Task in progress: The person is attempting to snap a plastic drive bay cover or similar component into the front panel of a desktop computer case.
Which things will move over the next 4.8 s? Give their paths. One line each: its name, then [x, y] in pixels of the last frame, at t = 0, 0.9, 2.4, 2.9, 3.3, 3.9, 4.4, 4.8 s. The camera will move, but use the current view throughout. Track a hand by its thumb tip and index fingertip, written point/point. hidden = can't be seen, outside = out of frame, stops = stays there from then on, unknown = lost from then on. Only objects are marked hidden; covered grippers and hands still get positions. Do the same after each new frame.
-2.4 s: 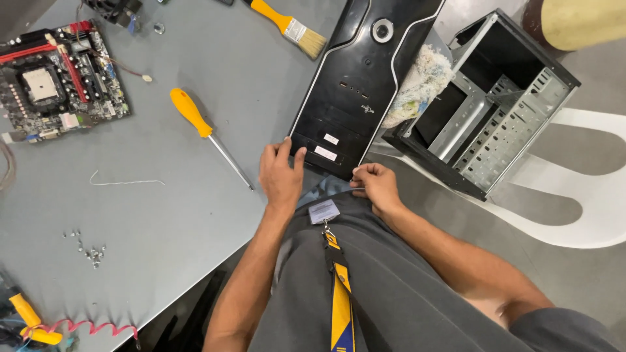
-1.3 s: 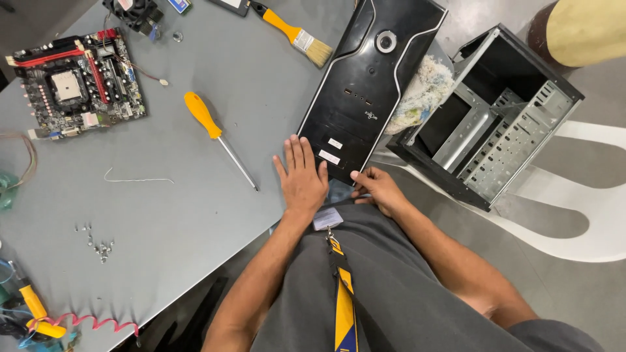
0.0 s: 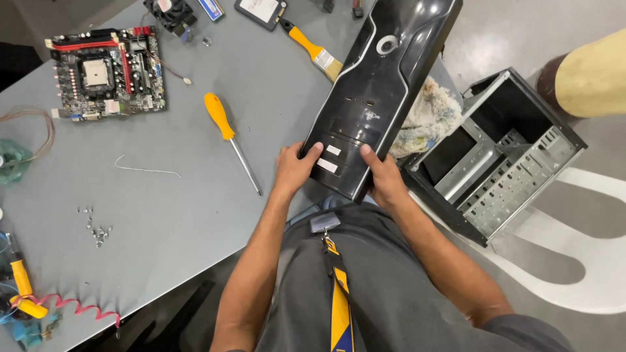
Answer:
black computer case front panel: [373, 75] [388, 37] [44, 145] [33, 150] outside [20, 161] [26, 158] [48, 157]
black plastic drive bay cover: [346, 134] [371, 139] [267, 192] [266, 183] [263, 167] [132, 249] [123, 256] [122, 274]
left hand: [323, 145]/[306, 144] [311, 159]/[288, 132] [99, 234]/[80, 219] [86, 249]/[74, 231] [20, 278]/[38, 247] [61, 269]/[81, 241] [68, 270]/[86, 239] [80, 275]/[97, 233]
right hand: [362, 143]/[356, 148] [403, 152]/[399, 127] [287, 188]/[280, 169] [287, 211]/[281, 202] [249, 164]/[242, 140] [136, 267]/[105, 243] [120, 273]/[93, 250] [104, 289]/[90, 262]

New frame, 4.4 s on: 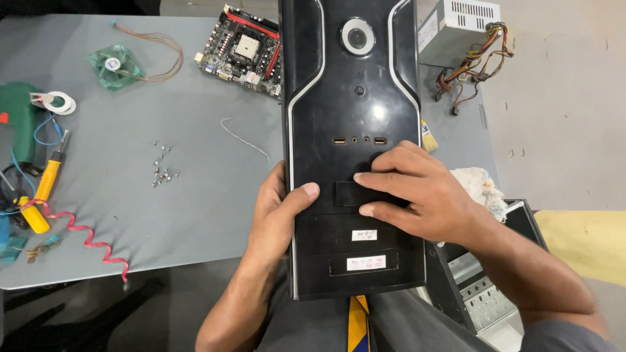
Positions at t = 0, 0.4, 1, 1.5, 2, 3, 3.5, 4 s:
black computer case front panel: [360, 91] [360, 98] [362, 100] [330, 62] [330, 79] [344, 86] [347, 93] [356, 102]
black plastic drive bay cover: [376, 194] [374, 207] [377, 211] [363, 179] [355, 184] [363, 186] [363, 192] [362, 197]
left hand: [313, 186]/[317, 169] [314, 195]/[317, 169] [324, 201]/[322, 173] [296, 185]/[286, 154] [320, 184]/[286, 153] [329, 181]/[301, 159] [335, 179]/[306, 163] [344, 186]/[312, 167]
right hand: [362, 207]/[357, 179] [358, 213]/[348, 187] [351, 215]/[341, 198] [425, 148]/[403, 112] [389, 165]/[404, 122] [409, 166]/[394, 145] [400, 171]/[396, 150] [391, 178]/[393, 162]

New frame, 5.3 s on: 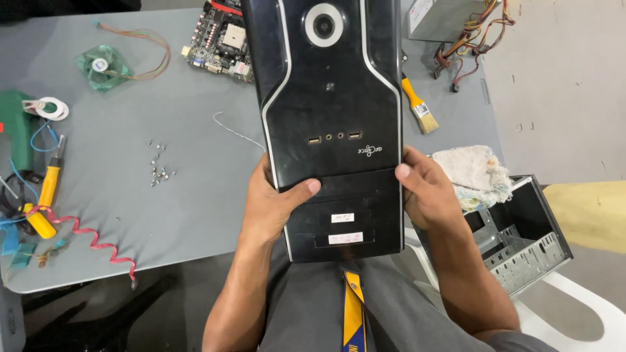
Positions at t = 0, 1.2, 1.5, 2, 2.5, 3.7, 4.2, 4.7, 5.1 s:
black computer case front panel: [330, 87] [323, 91] [322, 99] [327, 108] [322, 108] [337, 162] [334, 137] [338, 146] [342, 118]
black plastic drive bay cover: [354, 184] [353, 191] [350, 198] [353, 211] [348, 210] [368, 243] [364, 231] [366, 236] [362, 215]
left hand: [322, 181]/[300, 159] [323, 187]/[300, 162] [318, 192]/[296, 166] [315, 205]/[295, 169] [313, 207]/[293, 173] [317, 246]/[304, 209] [317, 239]/[299, 191] [319, 241]/[301, 193] [323, 221]/[302, 181]
right hand: [397, 165]/[381, 151] [395, 187]/[387, 167] [388, 190]/[384, 172] [383, 207]/[384, 196] [385, 206]/[373, 193] [413, 250]/[387, 208] [407, 223]/[394, 199] [397, 225]/[391, 201] [388, 203]/[386, 187]

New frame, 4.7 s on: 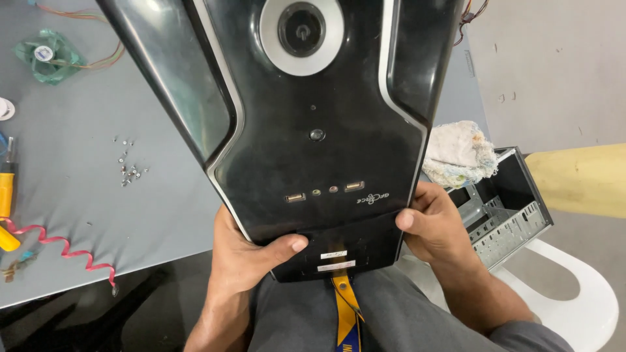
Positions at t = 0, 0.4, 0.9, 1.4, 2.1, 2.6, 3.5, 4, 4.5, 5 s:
black computer case front panel: [317, 135] [319, 103] [331, 95] [329, 88] [328, 84] [329, 85] [328, 84] [327, 92] [324, 82] [316, 93]
black plastic drive bay cover: [352, 231] [347, 208] [352, 202] [351, 194] [343, 175] [345, 176] [344, 176] [345, 182] [342, 178] [345, 190]
left hand: [303, 240]/[279, 190] [305, 218]/[280, 176] [314, 209]/[292, 169] [315, 196]/[287, 165] [322, 171]/[272, 148] [330, 175]/[257, 127] [333, 166]/[259, 123] [338, 175]/[254, 132] [322, 166]/[251, 128] [331, 183]/[239, 113]
right hand: [385, 217]/[377, 191] [375, 194]/[372, 175] [381, 185]/[373, 180] [362, 190]/[367, 166] [352, 164]/[360, 151] [351, 164]/[359, 158] [350, 167]/[362, 157] [352, 168]/[359, 158] [372, 157]/[362, 154] [390, 186]/[383, 164]

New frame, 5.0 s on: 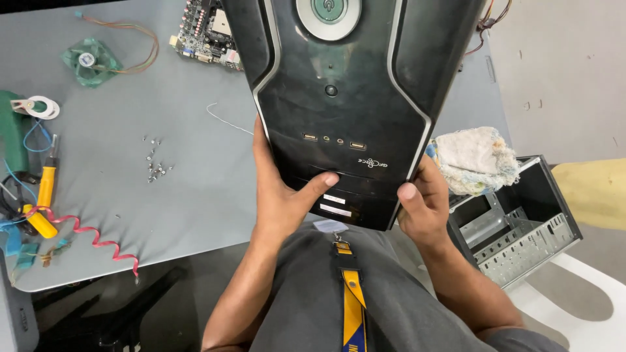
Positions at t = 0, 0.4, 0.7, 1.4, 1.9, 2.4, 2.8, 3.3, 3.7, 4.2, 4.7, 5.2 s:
black computer case front panel: [331, 91] [335, 53] [335, 63] [372, 66] [372, 35] [357, 56] [364, 52] [371, 63] [370, 81] [377, 83] [334, 72] [333, 70]
black plastic drive bay cover: [357, 185] [358, 166] [361, 153] [396, 132] [383, 143] [374, 163] [373, 170] [374, 182] [372, 194] [372, 193] [360, 178] [433, 165]
left hand: [343, 177]/[258, 110] [332, 175]/[256, 116] [306, 155]/[273, 113] [306, 133]/[299, 103] [315, 160]/[290, 93] [303, 179]/[277, 111] [304, 187]/[271, 114] [299, 198]/[265, 124] [297, 207]/[264, 134] [301, 200]/[268, 131] [300, 196]/[286, 144] [300, 192]/[280, 148]
right hand: [402, 182]/[395, 161] [412, 159]/[392, 142] [414, 151]/[389, 153] [471, 133]/[405, 137] [436, 142]/[402, 139] [420, 157]/[395, 152] [414, 161]/[395, 148] [419, 179]/[401, 153] [414, 193]/[408, 177] [398, 196]/[384, 167] [377, 190]/[406, 140] [426, 187]/[442, 146]

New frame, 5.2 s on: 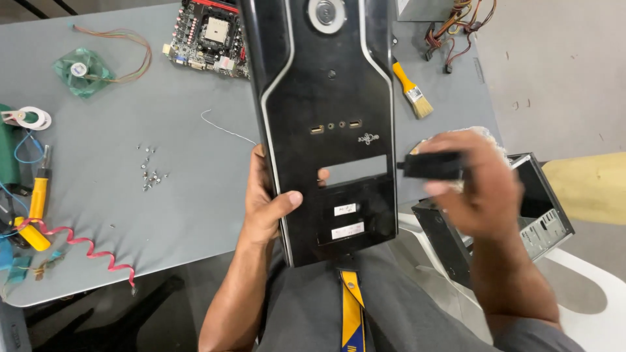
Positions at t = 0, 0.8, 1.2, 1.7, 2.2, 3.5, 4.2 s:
black computer case front panel: [332, 75] [362, 75] [376, 73] [378, 73] [359, 69] [368, 133] [362, 85]
black plastic drive bay cover: [432, 165] [476, 169] [475, 151] [391, 186] [383, 183] [382, 208] [379, 187]
left hand: [302, 197]/[281, 153] [316, 217]/[289, 160] [325, 209]/[301, 155] [324, 205]/[305, 152] [315, 209]/[302, 146] [322, 256]/[317, 236] [348, 183]/[312, 152]
right hand: [426, 187]/[440, 147] [465, 194]/[466, 143] [484, 171]/[447, 154] [395, 196]/[392, 169] [385, 190]/[385, 176] [420, 189]/[425, 185] [419, 174]/[417, 154]

